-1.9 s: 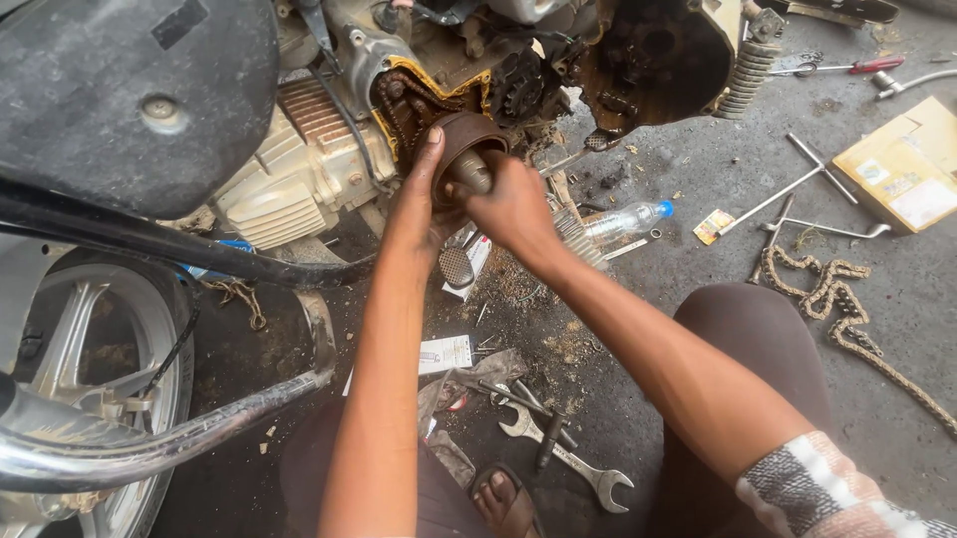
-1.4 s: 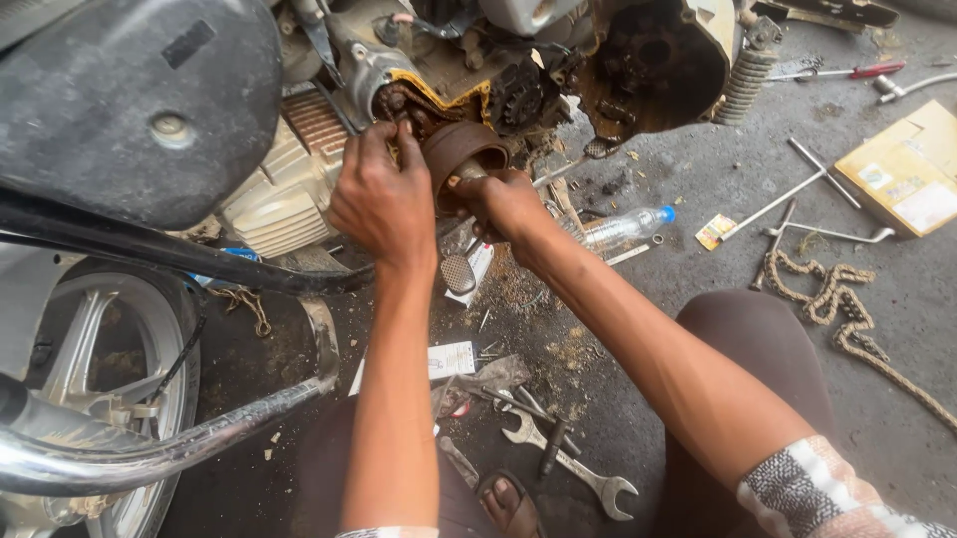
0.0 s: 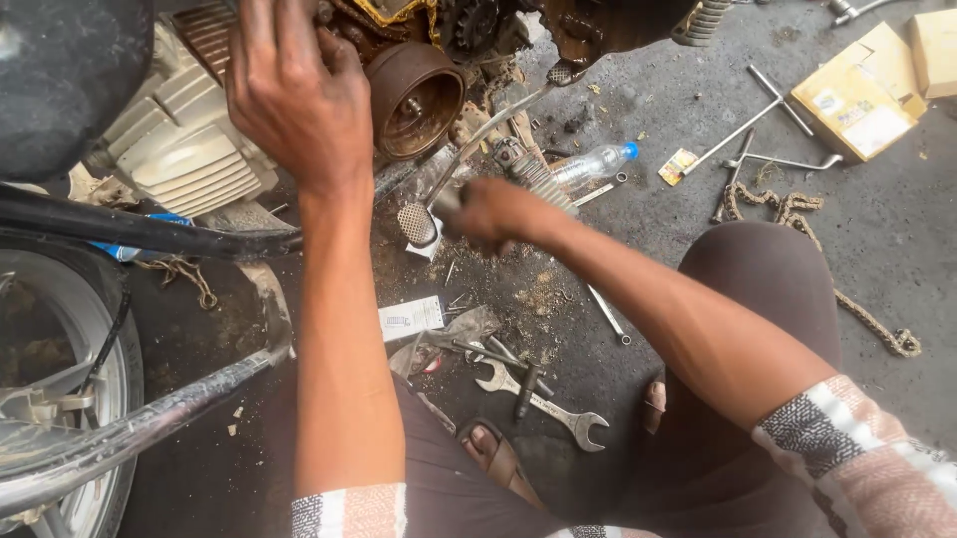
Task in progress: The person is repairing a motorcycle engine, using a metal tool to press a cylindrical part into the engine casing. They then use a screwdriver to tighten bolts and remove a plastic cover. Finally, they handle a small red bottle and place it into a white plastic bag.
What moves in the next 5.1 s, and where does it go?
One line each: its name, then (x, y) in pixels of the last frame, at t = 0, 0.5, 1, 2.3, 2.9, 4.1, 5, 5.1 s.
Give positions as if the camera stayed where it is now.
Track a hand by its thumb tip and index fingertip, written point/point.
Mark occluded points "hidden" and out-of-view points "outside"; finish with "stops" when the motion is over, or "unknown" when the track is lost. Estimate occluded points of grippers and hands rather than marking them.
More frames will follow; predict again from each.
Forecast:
cylindrical metal socket tool: (450, 202) (544, 326) (554, 322) (546, 341) stops
long T-handle socket wrench: (745, 127) (745, 127) (745, 127) (779, 143) (778, 161) (386, 126) (392, 164) (388, 146)
left hand: (304, 36)/outside (272, 13)/outside (283, 23)/(267, 26) outside/(289, 20) (274, 14)/(266, 24) (224, 89)/(216, 117) (219, 104)/(207, 126) (214, 109)/(202, 128)
right hand: (437, 210)/(463, 234) (500, 357)/(507, 328) (516, 337)/(530, 323) (725, 177)/(738, 196) (746, 208)/(716, 214) (427, 227)/(409, 266) (414, 220)/(391, 262) (403, 213)/(389, 263)

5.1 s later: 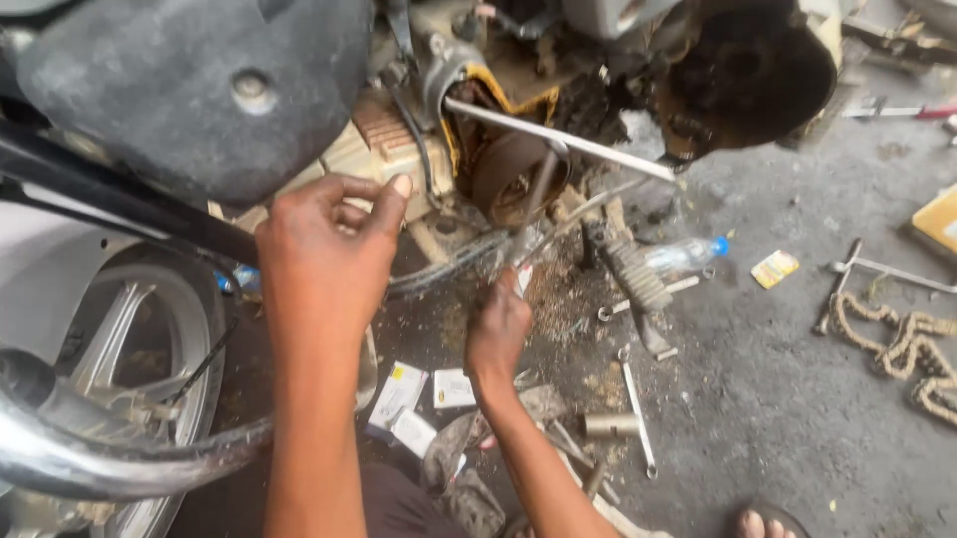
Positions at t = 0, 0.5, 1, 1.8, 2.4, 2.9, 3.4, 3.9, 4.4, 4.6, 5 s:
long T-handle socket wrench: (528, 224) (538, 223) (532, 252) (542, 243) (671, 290) (678, 292) (626, 354) (566, 357) stops
left hand: (407, 183)/(387, 195) (564, 224)/(558, 226) (420, 147)/(450, 157) (408, 159)/(421, 185) (463, 120)/(422, 105) (461, 102)/(440, 92) (459, 128)/(441, 72) (437, 100)/(448, 137) (432, 87)/(449, 110) (442, 89)/(444, 109) (449, 85)/(453, 91)
right hand: (508, 281)/(483, 326) (491, 303)/(475, 324) (535, 305)/(497, 341) (521, 304)/(490, 346) (626, 321)/(593, 350) (645, 313)/(620, 353) (590, 359)/(586, 374) (612, 262)/(577, 248) (500, 145)/(483, 113) (496, 149)/(493, 113) (537, 131)/(504, 97)

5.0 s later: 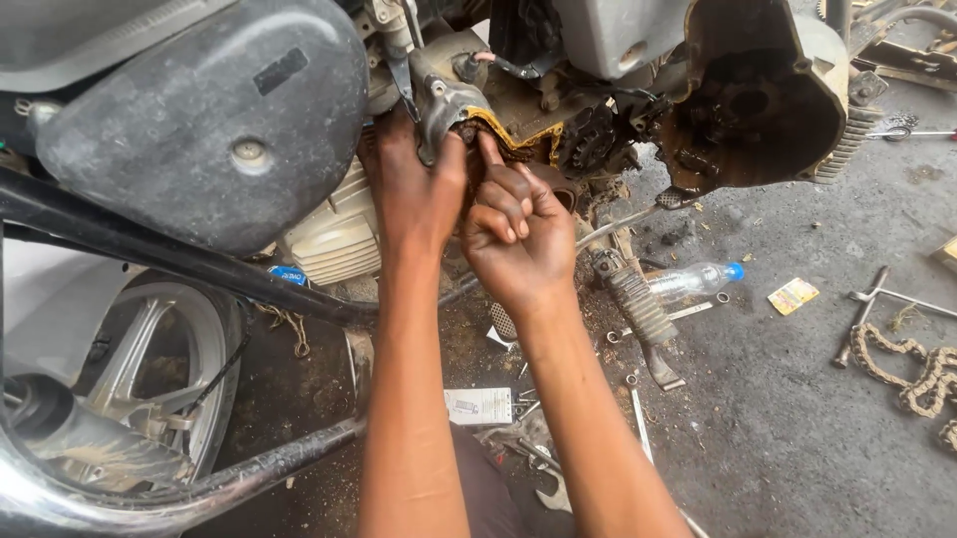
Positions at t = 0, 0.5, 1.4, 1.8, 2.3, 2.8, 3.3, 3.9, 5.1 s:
left hand: (440, 122)/(445, 126) (467, 149)/(435, 112) (468, 149)/(414, 107) (456, 155)/(416, 140) (456, 160)/(398, 110) (461, 143)/(424, 151) (453, 152)/(444, 167) (449, 164)/(424, 163) (419, 85)/(413, 85)
right hand: (525, 166)/(493, 133) (531, 162)/(487, 131) (532, 177)/(486, 137) (528, 174)/(484, 136) (528, 166)/(481, 137) (515, 161)/(485, 140) (520, 159)/(483, 141) (475, 168)/(467, 153) (481, 139)/(469, 112)

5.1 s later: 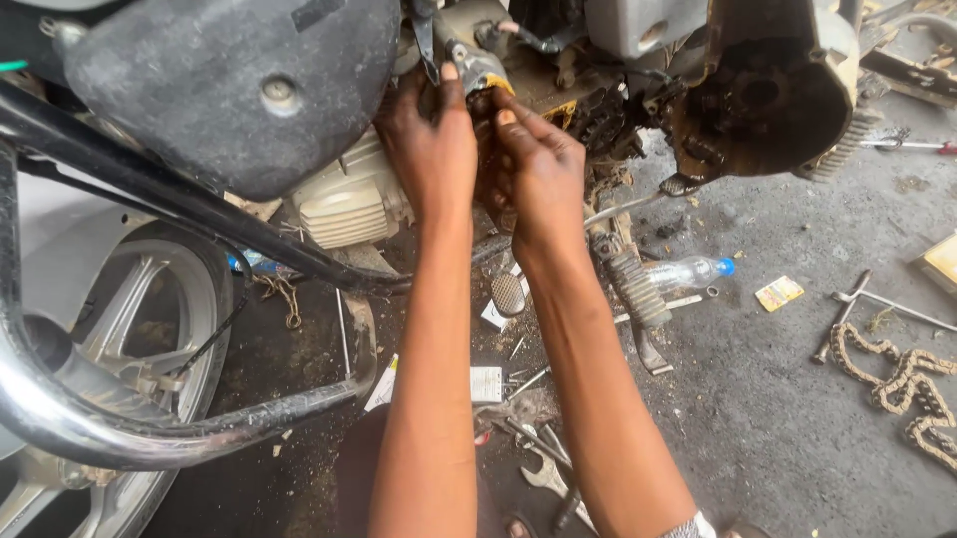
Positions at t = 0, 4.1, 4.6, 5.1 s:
long red-handled screwdriver: (915, 145) hidden (543, 303) (541, 284)
left hand: (447, 57)/(439, 57) (494, 187)/(410, 133) (484, 191)/(381, 133) (476, 191)/(383, 132)

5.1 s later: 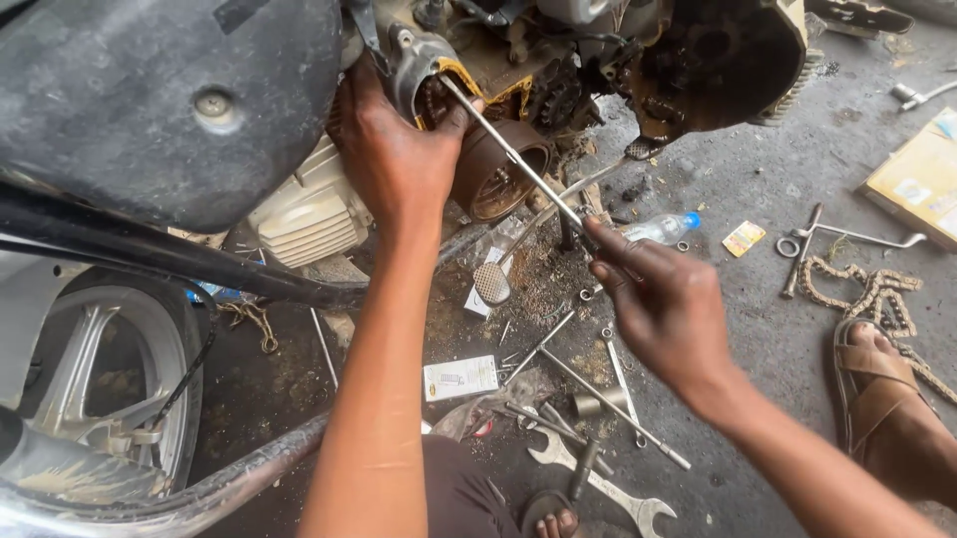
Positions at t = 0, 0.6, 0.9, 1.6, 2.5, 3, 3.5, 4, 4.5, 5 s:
long red-handled screwdriver: (541, 184) (522, 183) (529, 161) (540, 188) (638, 257) (691, 168) (793, 132) (795, 119) (782, 126) (770, 116)
left hand: (470, 105)/(377, 55) (451, 107)/(366, 50) (450, 102)/(365, 58) (448, 125)/(401, 100) (452, 121)/(433, 116) (620, 68)/(613, 97) (653, 23)/(674, 31) (644, 21)/(672, 28) (646, 26)/(669, 29) (667, 27)/(716, 58)
right hand: (598, 271)/(587, 228) (563, 245)/(557, 220) (593, 226)/(579, 200) (609, 214)/(610, 195) (632, 345)/(634, 332) (707, 296)/(716, 241) (861, 211)/(863, 147) (871, 196)/(868, 130) (859, 202)/(854, 144) (887, 163)/(827, 210)

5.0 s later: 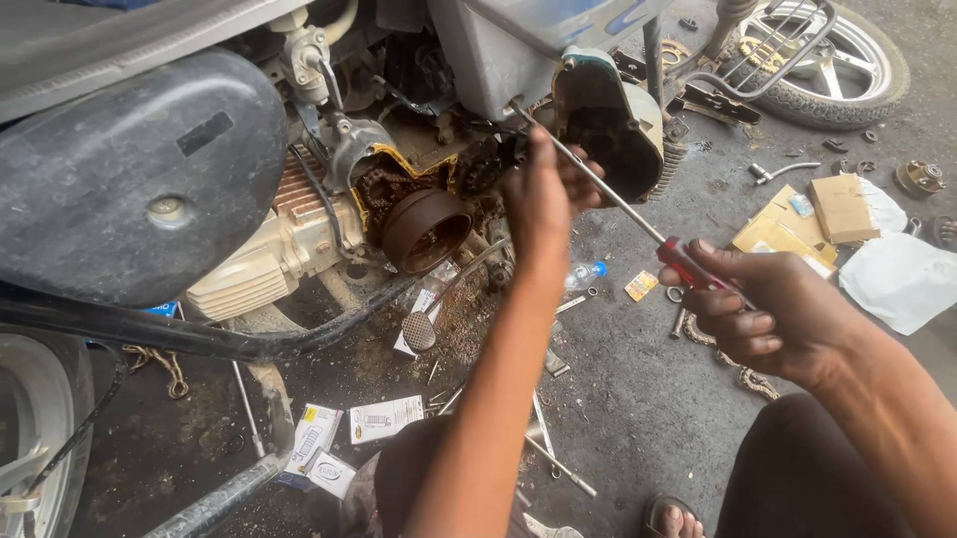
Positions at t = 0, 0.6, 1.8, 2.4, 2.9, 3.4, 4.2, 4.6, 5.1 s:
long red-handled screwdriver: (625, 208) (610, 221) (617, 214) (633, 223) (644, 218) (638, 227) (632, 221) (660, 232) (660, 237)
left hand: (544, 134)/(585, 158) (630, 252)/(692, 291) (640, 211)/(662, 196) (655, 221)/(674, 203) (647, 212)/(665, 199) (635, 207)/(644, 203) (613, 199)/(627, 190) (477, 136)/(447, 130) (477, 146)/(461, 128)
right hand: (707, 249)/(671, 282) (716, 327)/(722, 305) (720, 291)/(708, 243) (707, 314)/(712, 248) (735, 304)/(710, 263) (714, 315)/(708, 265) (732, 314)/(710, 257) (727, 318)/(715, 278) (719, 322)/(726, 268)

